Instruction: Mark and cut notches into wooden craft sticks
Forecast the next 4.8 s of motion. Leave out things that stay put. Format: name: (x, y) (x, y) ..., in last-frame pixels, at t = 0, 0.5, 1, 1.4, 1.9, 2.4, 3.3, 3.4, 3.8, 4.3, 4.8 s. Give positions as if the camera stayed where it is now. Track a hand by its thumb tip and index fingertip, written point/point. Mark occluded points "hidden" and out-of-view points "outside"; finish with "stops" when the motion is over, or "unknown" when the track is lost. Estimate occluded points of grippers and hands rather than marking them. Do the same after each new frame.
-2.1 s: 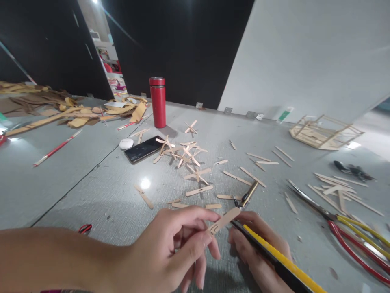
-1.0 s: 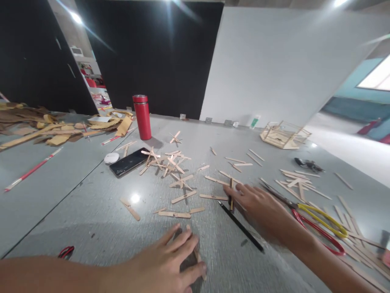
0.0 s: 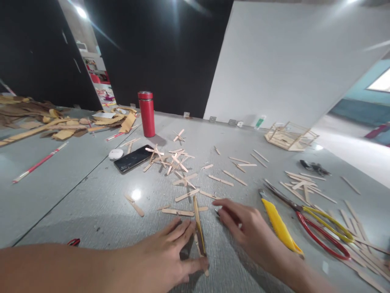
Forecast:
wooden craft stick with pen markings: (201, 253) (201, 252) (201, 251) (200, 251) (201, 246) (202, 237) stops
slim gold metal craft knife: (199, 225) (210, 218) (217, 198) (215, 201) (233, 210) (244, 243) (241, 238) (240, 238) (240, 245) (239, 258) (240, 260)
left hand: (191, 277)/(210, 262) (190, 278)/(208, 263) (191, 276)/(210, 261) (189, 277)/(209, 262) (187, 278)/(209, 259) (195, 271)/(211, 245) (198, 266)/(213, 248) (198, 267)/(213, 248) (196, 264)/(213, 245) (186, 255)/(211, 242) (186, 254)/(211, 242)
right hand: (220, 210)/(212, 208) (222, 226)/(216, 231) (222, 205)/(225, 218) (219, 207)/(227, 222) (223, 211)/(224, 217) (210, 223)/(215, 237) (204, 218)/(213, 240) (203, 219)/(214, 240) (207, 224)/(213, 242) (206, 228)/(214, 245) (205, 228)/(215, 246)

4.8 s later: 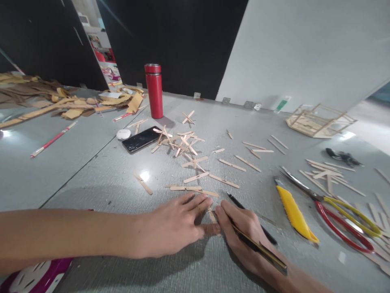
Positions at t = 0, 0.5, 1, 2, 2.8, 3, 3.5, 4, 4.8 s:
wooden craft stick with pen markings: (213, 218) (213, 219) (213, 219) (214, 220) (213, 219) (213, 219) (213, 219) (213, 218) (205, 213)
slim gold metal craft knife: (253, 244) (254, 228) (242, 200) (237, 198) (242, 204) (244, 199) (244, 200) (247, 196) (245, 196)
left hand: (194, 233)/(221, 224) (177, 244)/(220, 226) (186, 246)/(221, 227) (203, 242)/(225, 229) (201, 242)/(224, 228) (200, 242)/(225, 228) (196, 242)/(223, 228) (202, 241)/(223, 230) (196, 238)/(214, 225)
right hand: (216, 211)/(226, 228) (213, 209)/(222, 218) (220, 199)/(223, 213) (236, 189)/(220, 202) (238, 200)/(220, 210) (247, 193)/(225, 200) (261, 191)/(228, 200) (261, 185)/(239, 191) (247, 183)/(235, 196)

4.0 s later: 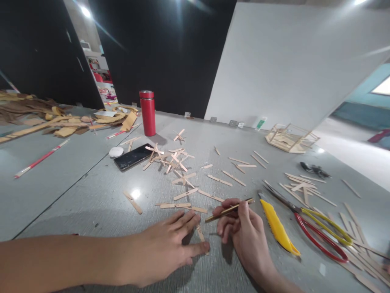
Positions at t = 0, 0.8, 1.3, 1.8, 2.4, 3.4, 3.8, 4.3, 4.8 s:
wooden craft stick with pen markings: (200, 234) (193, 230) (194, 231) (194, 233) (196, 233) (203, 235) stops
slim gold metal craft knife: (229, 210) (227, 210) (233, 214) (230, 219) (237, 227) (240, 232) (239, 235) (237, 241) (237, 235)
left hand: (190, 260)/(210, 246) (184, 257)/(202, 242) (185, 256)/(203, 245) (185, 257)/(204, 247) (185, 257)/(207, 247) (196, 263)/(215, 250) (197, 264)/(216, 248) (194, 262)/(211, 243) (194, 265)/(214, 245)
right hand: (240, 199)/(223, 205) (228, 197)/(219, 211) (225, 198)/(219, 211) (214, 213)/(209, 212) (205, 213)/(204, 224) (204, 210)/(213, 233) (202, 214)/(211, 235) (202, 215)/(210, 235) (198, 220)/(206, 231)

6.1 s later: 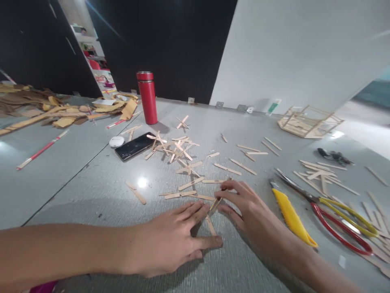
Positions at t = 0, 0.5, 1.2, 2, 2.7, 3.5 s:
wooden craft stick with pen markings: (211, 227) (212, 231) (212, 239) (212, 240) (212, 240) (208, 240)
slim gold metal craft knife: (216, 203) (236, 214) (221, 231) (218, 232) (281, 234) (222, 229)
left hand: (203, 256)/(223, 241) (207, 262)/(228, 248) (202, 268)/(226, 253) (199, 267)/(225, 255) (201, 267)/(224, 255) (190, 260)/(217, 253)
right hand: (222, 203)/(216, 201) (233, 220)/(226, 215) (226, 232)/(228, 245) (238, 234)/(229, 242) (231, 235)/(225, 239) (227, 234)/(229, 243)

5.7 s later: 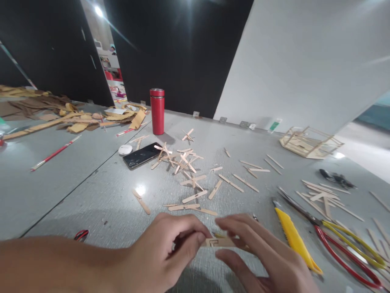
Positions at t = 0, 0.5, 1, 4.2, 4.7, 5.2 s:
left hand: (208, 234)/(209, 254) (212, 235)/(208, 260) (218, 242)/(212, 257) (225, 243)/(210, 268) (222, 241)/(211, 266) (222, 238)/(210, 269)

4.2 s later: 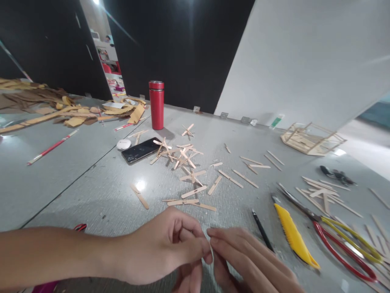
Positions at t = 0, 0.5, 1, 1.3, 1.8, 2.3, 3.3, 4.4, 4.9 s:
wooden craft stick with pen markings: hidden hidden (212, 245) (213, 246) (216, 238) (204, 254) (196, 230) (197, 239) (199, 244)
slim gold metal craft knife: (217, 229) (217, 229) (217, 229) (217, 229) (217, 229) (217, 229) (245, 235) (246, 251) (243, 258)
left hand: (224, 239)/(209, 264) (222, 237)/(209, 262) (222, 234)/(209, 265) (222, 238)/(207, 264) (217, 239)/(209, 260) (199, 244)/(192, 256) (192, 223)/(192, 233) (193, 234)/(188, 241) (196, 237)/(187, 243)

